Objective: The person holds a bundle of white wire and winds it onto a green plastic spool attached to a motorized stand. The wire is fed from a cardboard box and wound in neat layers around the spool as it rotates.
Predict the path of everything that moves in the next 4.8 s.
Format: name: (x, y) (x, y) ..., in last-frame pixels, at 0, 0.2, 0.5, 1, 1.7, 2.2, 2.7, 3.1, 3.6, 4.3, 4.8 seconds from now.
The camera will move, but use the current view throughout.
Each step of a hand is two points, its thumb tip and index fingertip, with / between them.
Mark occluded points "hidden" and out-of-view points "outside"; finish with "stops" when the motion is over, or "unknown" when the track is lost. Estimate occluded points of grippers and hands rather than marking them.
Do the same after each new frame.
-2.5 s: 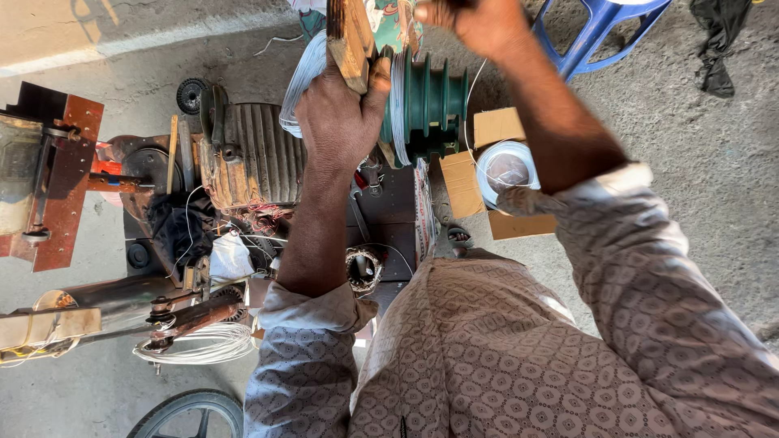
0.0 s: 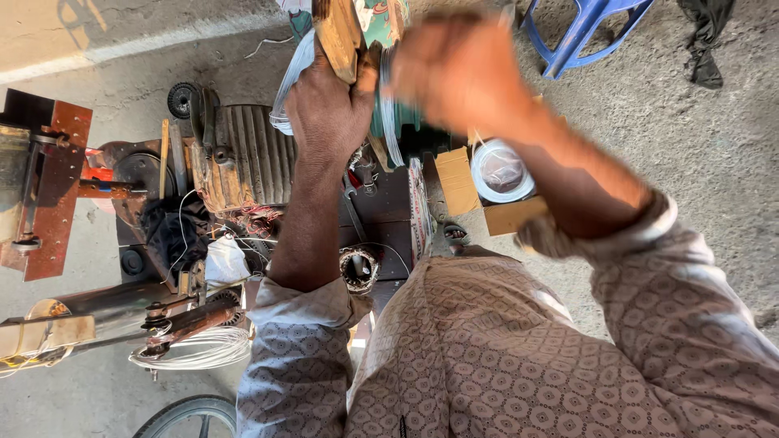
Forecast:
white wire: (392, 88) (456, 111) (405, 175) (451, 110) (386, 82) (403, 176) (404, 176) (404, 176) (448, 87) (388, 86) (408, 166)
right hand: (396, 91)/(418, 80) (395, 25)/(401, 32) (397, 176)/(403, 183) (395, 21)/(406, 9) (394, 90)/(414, 72) (396, 179)/(405, 182) unknown

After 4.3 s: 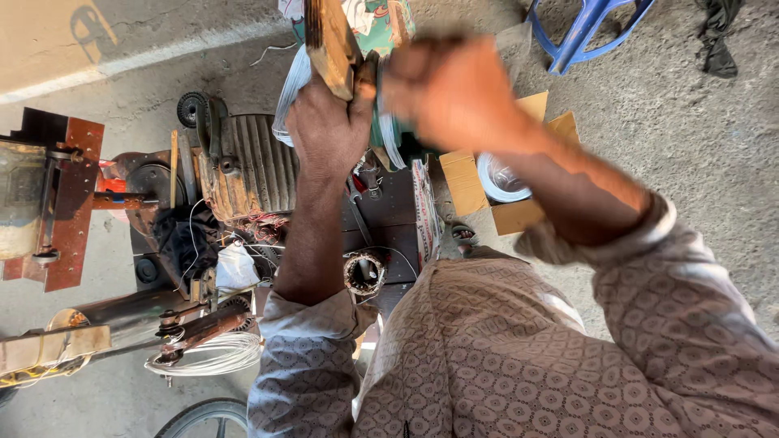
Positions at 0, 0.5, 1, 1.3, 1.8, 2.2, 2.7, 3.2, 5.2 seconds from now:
white wire: (387, 103) (412, 174) (463, 108) (412, 179) (456, 80) (403, 194) (455, 93) (398, 165) (389, 109)
left hand: (372, 75)/(347, 70) (378, 74)/(345, 69) (374, 70)/(340, 65) (377, 69)/(345, 65) (371, 69)/(341, 64) (377, 65)/(344, 63) (373, 69)/(343, 61) (378, 64)/(342, 53) (377, 63)/(344, 53)
right hand: (399, 109)/(405, 90) (403, 175)/(410, 181) (398, 31)/(403, 22) (404, 177)/(413, 177) (389, 26)/(401, 18) (395, 199)/(406, 202) (412, 39)/(410, 42) (403, 175)/(411, 178) (402, 112)/(413, 100)

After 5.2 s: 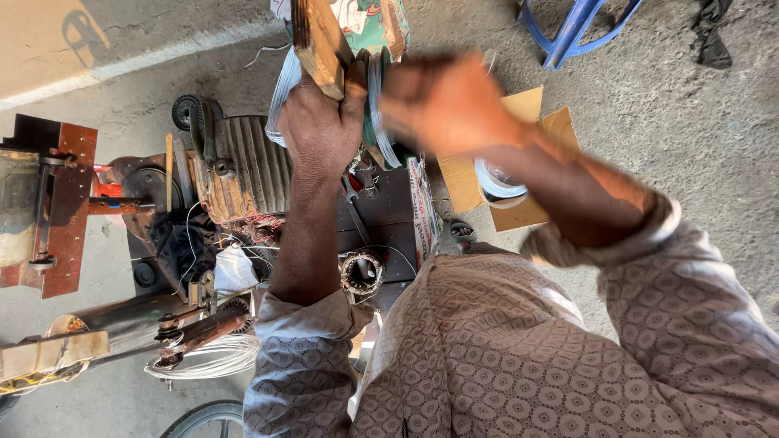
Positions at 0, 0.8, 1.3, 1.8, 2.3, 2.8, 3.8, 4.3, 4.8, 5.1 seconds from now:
white wire: (381, 116) (385, 146) (422, 161) (378, 82) (407, 172) hidden hidden (410, 191) (413, 172) (415, 160)
right hand: (394, 119)/(404, 107) (395, 159)/(411, 148) (409, 142)/(409, 147) (384, 82)/(407, 67) (403, 177)/(411, 180) unknown

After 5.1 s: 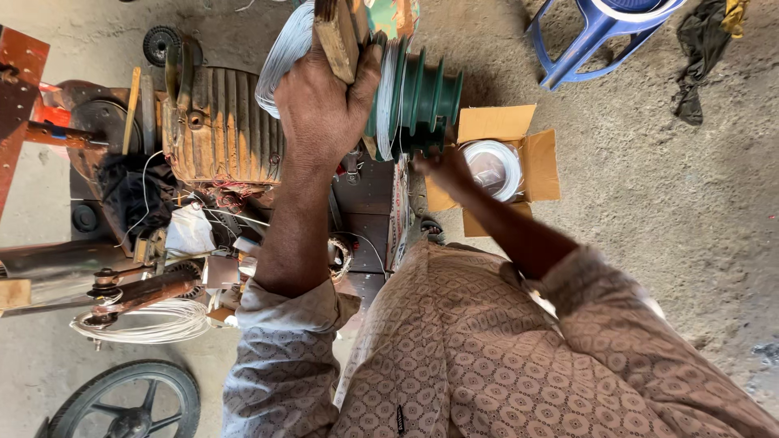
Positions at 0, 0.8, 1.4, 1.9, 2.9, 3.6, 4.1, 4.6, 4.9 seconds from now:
white wire: (408, 158) (406, 163) (402, 171) (395, 181) (414, 56) (413, 60) (397, 199) (436, 140) (401, 203)
left hand: (376, 52)/(347, 41) (380, 43)/(336, 15) (382, 38)/(331, 2) (367, 42)/(339, 20) (376, 40)/(332, 11) (381, 35)/(329, 3) (389, 36)/outside stops
right hand: (411, 156)/(416, 160) (410, 168)/(423, 179) unknown

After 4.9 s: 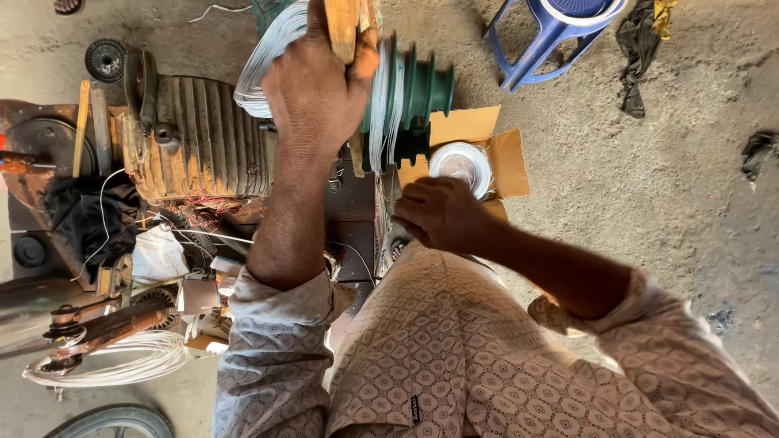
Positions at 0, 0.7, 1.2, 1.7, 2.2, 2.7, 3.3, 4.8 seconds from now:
white wire: (392, 207) (389, 194) (400, 156) (403, 136) (398, 160) (454, 83) (397, 83) (395, 131)
left hand: (374, 34)/outside (374, 37)/(313, 2) (372, 33)/outside (372, 34)/(328, 16) (370, 36)/(315, 7) stops
right hand: (400, 213)/(408, 214) (397, 203)/(405, 203) (389, 128)/(388, 129) (434, 136)/(426, 127) (397, 158)/(398, 168) (419, 9)/(432, 18) (439, 74)/(431, 61) (406, 138)/(418, 122)

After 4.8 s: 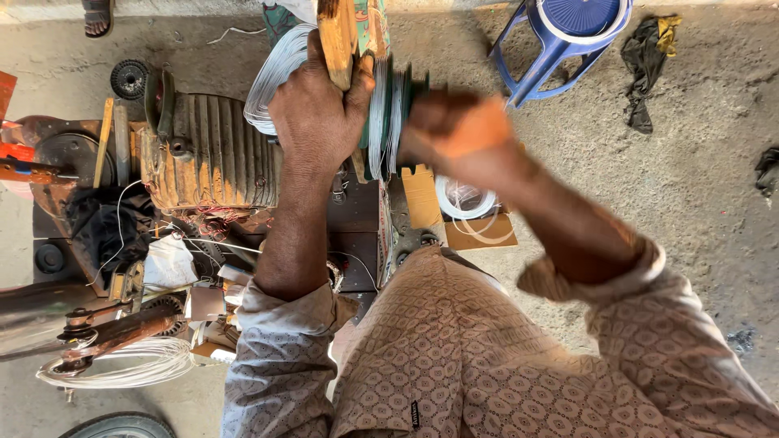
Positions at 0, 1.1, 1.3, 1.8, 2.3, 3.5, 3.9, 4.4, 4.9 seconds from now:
white wire: (397, 146) (402, 169) (388, 199) (398, 161) (395, 116) (403, 163) (402, 107) (388, 204) (406, 155)
left hand: (374, 62)/(324, 35) (373, 64)/(317, 30) (373, 61)/(317, 28) (378, 83)/(320, 49) (371, 68)/(313, 36) (372, 72)/(318, 40) (374, 66)/(318, 34) stops
right hand: (408, 152)/(419, 138) (400, 154)/(403, 157) (397, 206)/(402, 204) (408, 121)/(409, 119) (415, 92)/(420, 75) (399, 151)/(404, 159) (418, 120)/(431, 109) (396, 209)/(401, 207) (399, 138)/(409, 149)

